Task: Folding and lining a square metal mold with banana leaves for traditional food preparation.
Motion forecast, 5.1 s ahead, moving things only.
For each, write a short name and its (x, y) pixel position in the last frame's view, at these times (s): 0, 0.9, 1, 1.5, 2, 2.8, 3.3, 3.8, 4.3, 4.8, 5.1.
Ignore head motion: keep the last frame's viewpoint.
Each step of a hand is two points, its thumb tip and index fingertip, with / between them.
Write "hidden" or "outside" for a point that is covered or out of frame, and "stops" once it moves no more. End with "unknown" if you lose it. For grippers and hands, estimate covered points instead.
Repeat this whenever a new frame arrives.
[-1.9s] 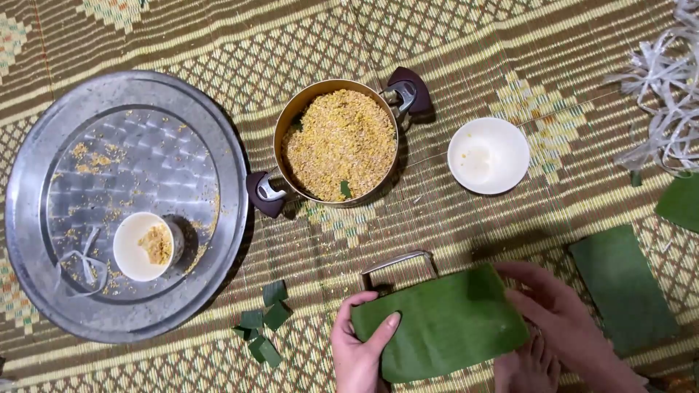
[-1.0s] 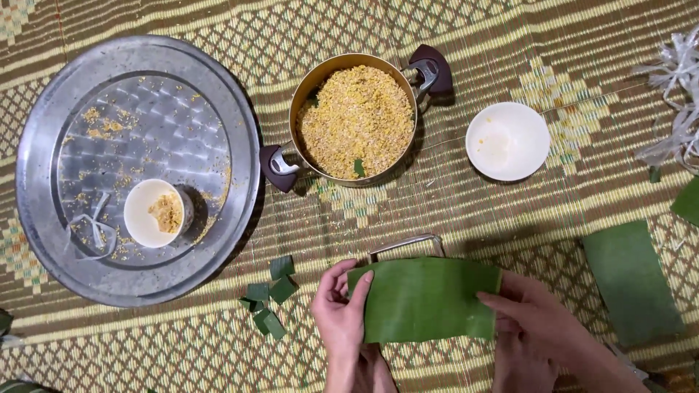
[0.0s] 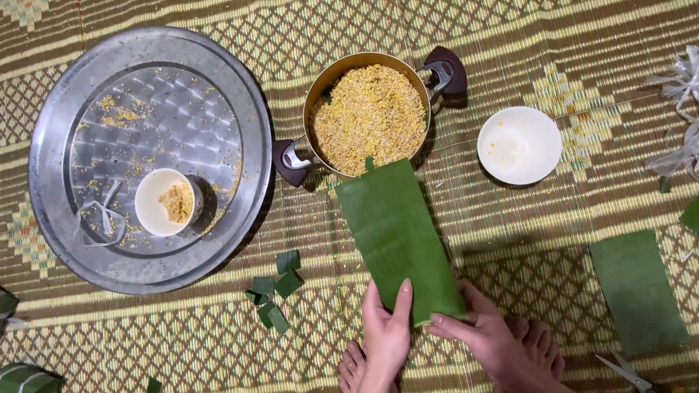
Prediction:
rectangular green banana leaf: (400, 242) (408, 288) (410, 282) (487, 286) (475, 289) (446, 286) (444, 286) stops
square metal mold: (426, 253) (426, 253) (426, 253) (417, 279) (446, 283) stops
left hand: (408, 289)/(405, 275) (375, 281)/(347, 254) (372, 281)/(344, 254) (385, 296)/(376, 273) (415, 307)/(405, 281) (414, 305)/(403, 283) (413, 301)/(406, 282) (414, 299)/(407, 281) stops
right hand: (438, 322)/(436, 293) (468, 308)/(459, 279) (478, 292)/(470, 273) (558, 288)/(546, 268) (538, 290)/(530, 271) (490, 293)/(491, 263) (486, 292)/(488, 268) (483, 293)/(486, 272) (483, 292)/(489, 263) (480, 296)/(478, 275) (470, 304)/(464, 279)

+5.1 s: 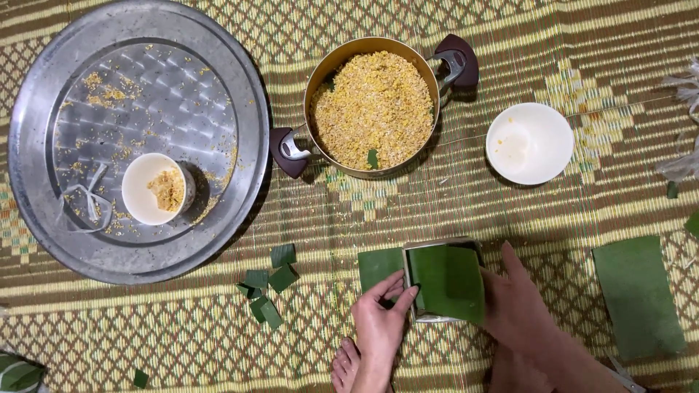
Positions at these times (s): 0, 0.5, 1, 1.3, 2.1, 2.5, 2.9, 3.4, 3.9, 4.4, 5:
rectangular green banana leaf: (435, 282) (428, 283) (429, 283) (425, 283) (404, 286) (415, 285) (393, 292) (410, 281) (398, 284) (381, 288) (392, 292)
left hand: (413, 296)/(400, 277) (412, 296)/(398, 275) (412, 294)/(406, 279) (405, 293)/(406, 282) (404, 294)/(409, 287) (404, 295)/(409, 282) (404, 295)/(407, 283) (408, 293)/(409, 279) (404, 298)/(407, 293) (388, 306)/(387, 307) (392, 255)/(391, 237)
right hand: (465, 303)/(460, 277) (444, 281)/(433, 277) (441, 288)/(429, 276) (440, 292)/(427, 274) (413, 297)/(409, 261) (410, 298)/(408, 259) (408, 299)/(407, 257) (410, 295)/(399, 283) (410, 294)/(403, 267) (407, 292)/(410, 261) (403, 295)/(413, 261)

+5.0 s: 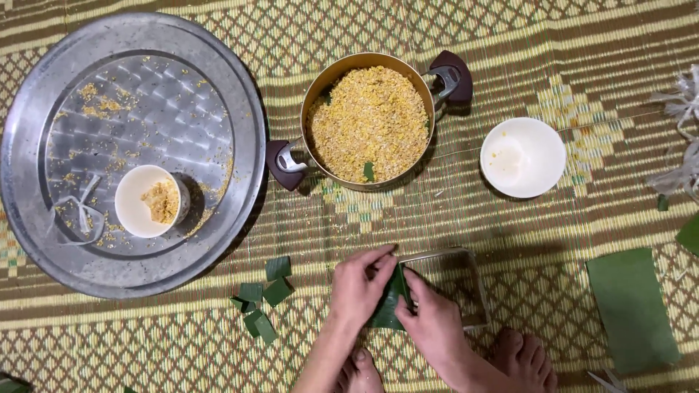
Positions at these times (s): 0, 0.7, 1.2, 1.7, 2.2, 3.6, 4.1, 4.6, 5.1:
rectangular green banana leaf: (390, 301) (398, 327) (404, 322) (405, 313) (405, 313) (412, 312) (409, 315) (415, 319) (418, 317)
square metal mold: (442, 290) (408, 268) (407, 263) (399, 258) (402, 257) (401, 254) (402, 257) (402, 260) (408, 259)
left hand: (391, 265)/(391, 246) (374, 292)/(361, 270) (387, 307)/(378, 298) (378, 298)/(387, 282) (377, 295)/(378, 288) (383, 294)/(397, 276) (382, 291)/(382, 283) (385, 295)/(389, 289) (394, 293)/(398, 284)
right hand: (401, 305)/(411, 271) (417, 314)/(393, 291) (404, 311)/(396, 296) (431, 293)/(418, 282) (428, 289)/(421, 286) (426, 281)/(421, 277) (432, 285)/(426, 288) (431, 292)/(425, 286) (428, 291)/(421, 284)

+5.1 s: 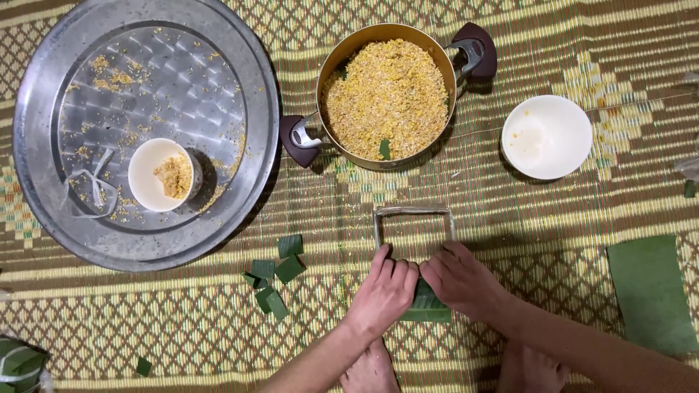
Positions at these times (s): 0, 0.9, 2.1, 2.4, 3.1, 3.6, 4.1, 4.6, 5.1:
left hand: (401, 277)/(404, 268) (402, 277)/(406, 267) (389, 275)/(391, 266) (389, 274)/(392, 265) (385, 280)/(390, 270) (395, 283)/(398, 270) (387, 277)/(390, 267) stops
right hand: (435, 275)/(429, 268) (439, 274)/(436, 268) (430, 263)/(431, 268) (435, 269)/(433, 271) (426, 271)/(426, 272) (423, 268)/(422, 265) (423, 277)/(421, 266) (431, 271)/(428, 267) (432, 272)/(432, 268)

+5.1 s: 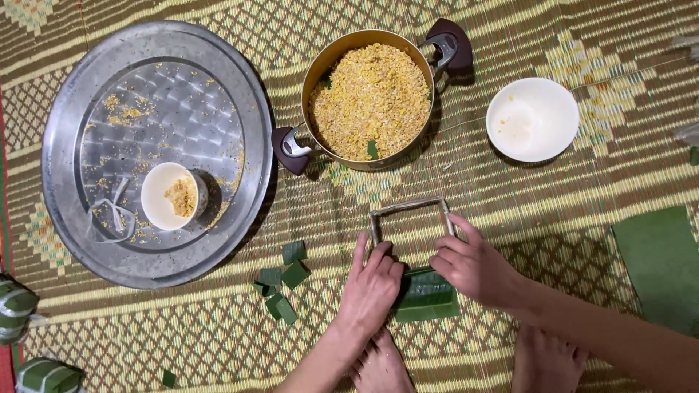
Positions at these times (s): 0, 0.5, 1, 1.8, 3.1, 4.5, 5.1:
rectangular green banana leaf: (425, 295) (423, 296) (424, 299) (422, 294) (443, 283) (449, 279) (445, 293)
left hand: (388, 279)/(393, 267) (397, 280)/(402, 266) (394, 278)/(399, 267) (386, 272)/(393, 267) (424, 278)/(430, 250) (456, 280)/(444, 252) (440, 279)/(436, 285)
right hand: (435, 268)/(435, 265) (437, 267)/(432, 263) (426, 268)/(426, 268) (431, 263)/(436, 264) (481, 252)/(477, 229) (479, 248)/(482, 233) (455, 287)/(450, 274)

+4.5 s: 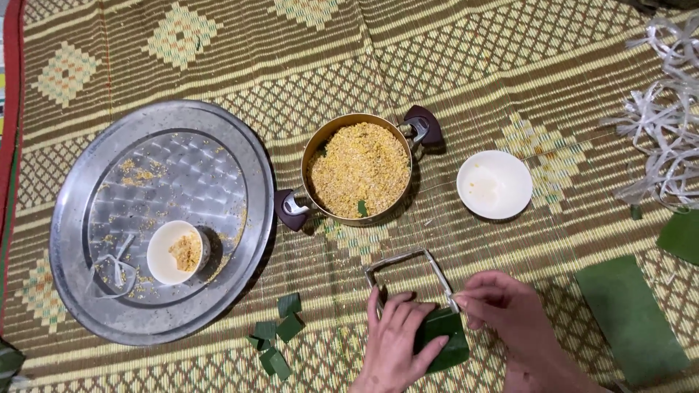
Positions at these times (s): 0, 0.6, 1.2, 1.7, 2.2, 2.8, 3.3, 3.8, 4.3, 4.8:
rectangular green banana leaf: (439, 337) (436, 352) (426, 345) (414, 341) (423, 338) (434, 349) (437, 349) (432, 342) (420, 344) (423, 352)
left hand: (445, 338)/(433, 310) (430, 337)/(427, 343) (403, 336)/(404, 317) (402, 340)/(370, 296) (411, 322)/(416, 307) (446, 327)/(437, 309) (443, 326)/(435, 313) (449, 338)/(433, 311) (402, 321)/(403, 320) (405, 319)/(397, 330)
right hand: (465, 305)/(467, 291) (445, 346)/(440, 332) (434, 326)/(433, 313) (435, 298)/(441, 276) (468, 327)/(465, 318) (462, 344)/(459, 344) (445, 297)/(461, 319) (441, 303)/(468, 321) (433, 305)/(423, 303) (423, 312)/(443, 330)

